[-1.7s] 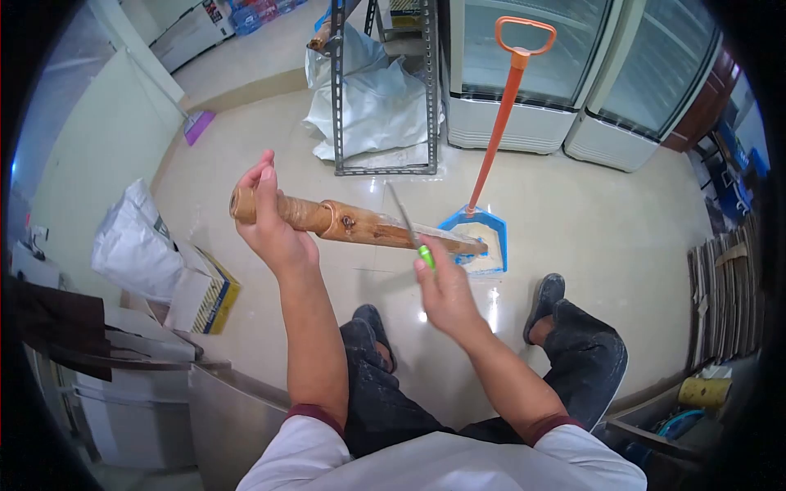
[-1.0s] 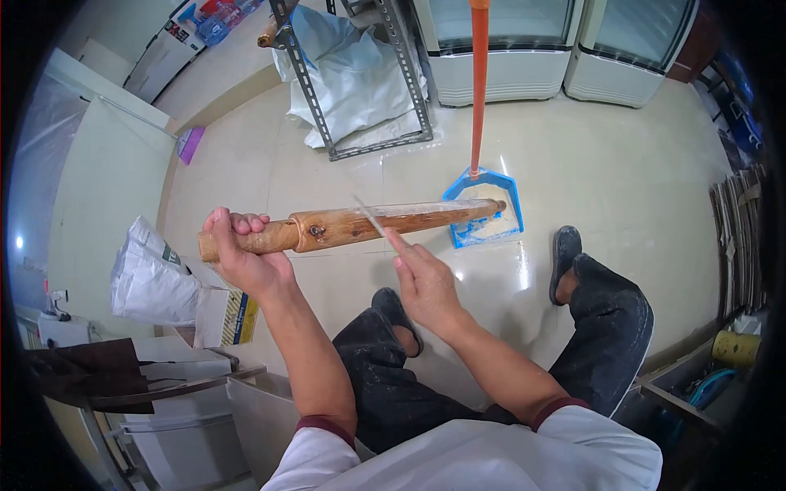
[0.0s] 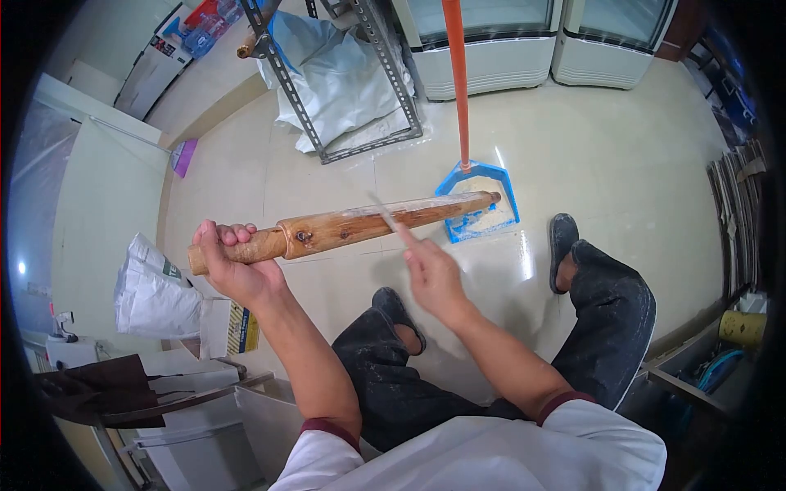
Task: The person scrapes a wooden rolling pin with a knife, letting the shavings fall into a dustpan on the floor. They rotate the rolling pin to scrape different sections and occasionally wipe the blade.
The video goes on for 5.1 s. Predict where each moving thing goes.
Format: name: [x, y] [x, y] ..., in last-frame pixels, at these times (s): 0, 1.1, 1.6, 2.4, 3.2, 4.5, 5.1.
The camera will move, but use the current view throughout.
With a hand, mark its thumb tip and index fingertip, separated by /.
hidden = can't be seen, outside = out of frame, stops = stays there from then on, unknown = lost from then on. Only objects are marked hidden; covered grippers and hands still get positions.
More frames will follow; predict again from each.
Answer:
wooden rolling pin: [346, 228] [364, 225] [361, 223] [351, 226] [357, 224] [364, 222] [364, 226]
green-handled knife: [392, 223] [478, 199] [461, 205] [402, 212] [404, 214] [479, 203] [485, 209]
left hand: [203, 225]/[213, 234] [205, 228]/[213, 232] [202, 227]/[212, 236] [201, 233]/[217, 247] [199, 240]/[212, 243] [201, 252]/[217, 265] [198, 254]/[213, 263]
right hand: [411, 256]/[405, 228] [479, 211]/[486, 211] [462, 220]/[468, 218] [413, 229]/[421, 232] [419, 233]/[426, 237] [481, 213]/[485, 216] [487, 217]/[491, 222]

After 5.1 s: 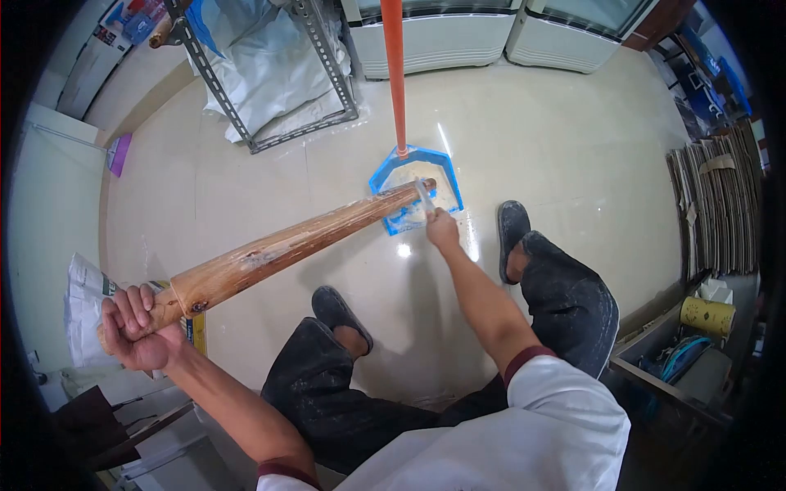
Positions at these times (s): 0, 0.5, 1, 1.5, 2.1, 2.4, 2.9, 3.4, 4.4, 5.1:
wooden rolling pin: [275, 253] [280, 244] [273, 245] [265, 248] [261, 252] [264, 251] [275, 246] [280, 241] [282, 235] [280, 245]
green-handled knife: [426, 201] [405, 200] [351, 220] [351, 216] [365, 207] [413, 199] [420, 195] [408, 200] [386, 205] [402, 195]
left hand: [104, 317]/[120, 326] [104, 298]/[120, 314] [102, 289]/[116, 301] [103, 295]/[120, 313] [105, 302]/[119, 316] [108, 299]/[121, 313] [113, 321]/[123, 323] [113, 320]/[127, 320] [100, 297]/[116, 285] [106, 352]/[132, 315]
right hand: [429, 211]/[433, 216] [408, 215]/[413, 218] [368, 233]/[375, 234] [360, 239]/[367, 240] [373, 227]/[381, 228] [416, 209]/[421, 213] [420, 207]/[424, 209] [416, 215]/[421, 219] [396, 219]/[401, 220] [407, 213]/[411, 213]

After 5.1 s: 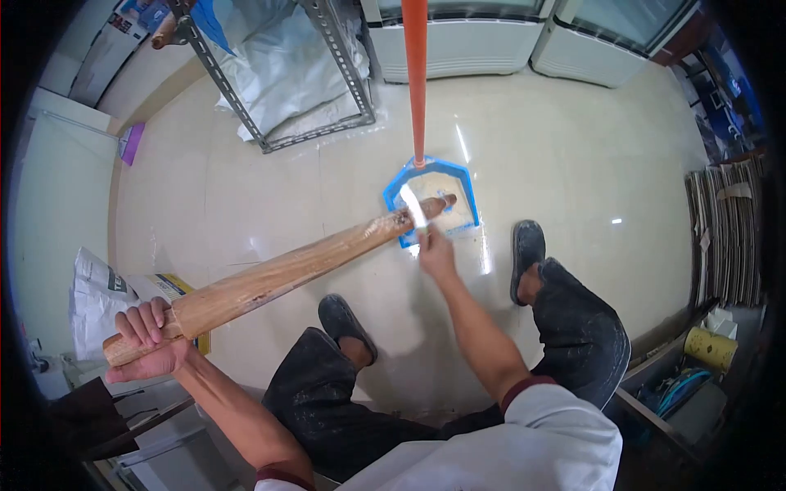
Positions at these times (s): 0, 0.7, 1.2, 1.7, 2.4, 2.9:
wooden rolling pin: [285, 274] [245, 325] [229, 392] [247, 337] [256, 372] [254, 377]
green-handled knife: [416, 214] [372, 245] [367, 269] [329, 283] [337, 289] [328, 311]
left hand: [111, 380]/[134, 342] [105, 411]/[139, 377] [118, 450]/[152, 414] [95, 401]/[125, 362] [102, 422]/[136, 389] [108, 426]/[140, 392]
right hand: [421, 233]/[424, 233] [380, 272]/[384, 272] [376, 299]/[383, 291] [341, 309]/[345, 305] [352, 319]/[361, 315] [334, 337]/[344, 336]

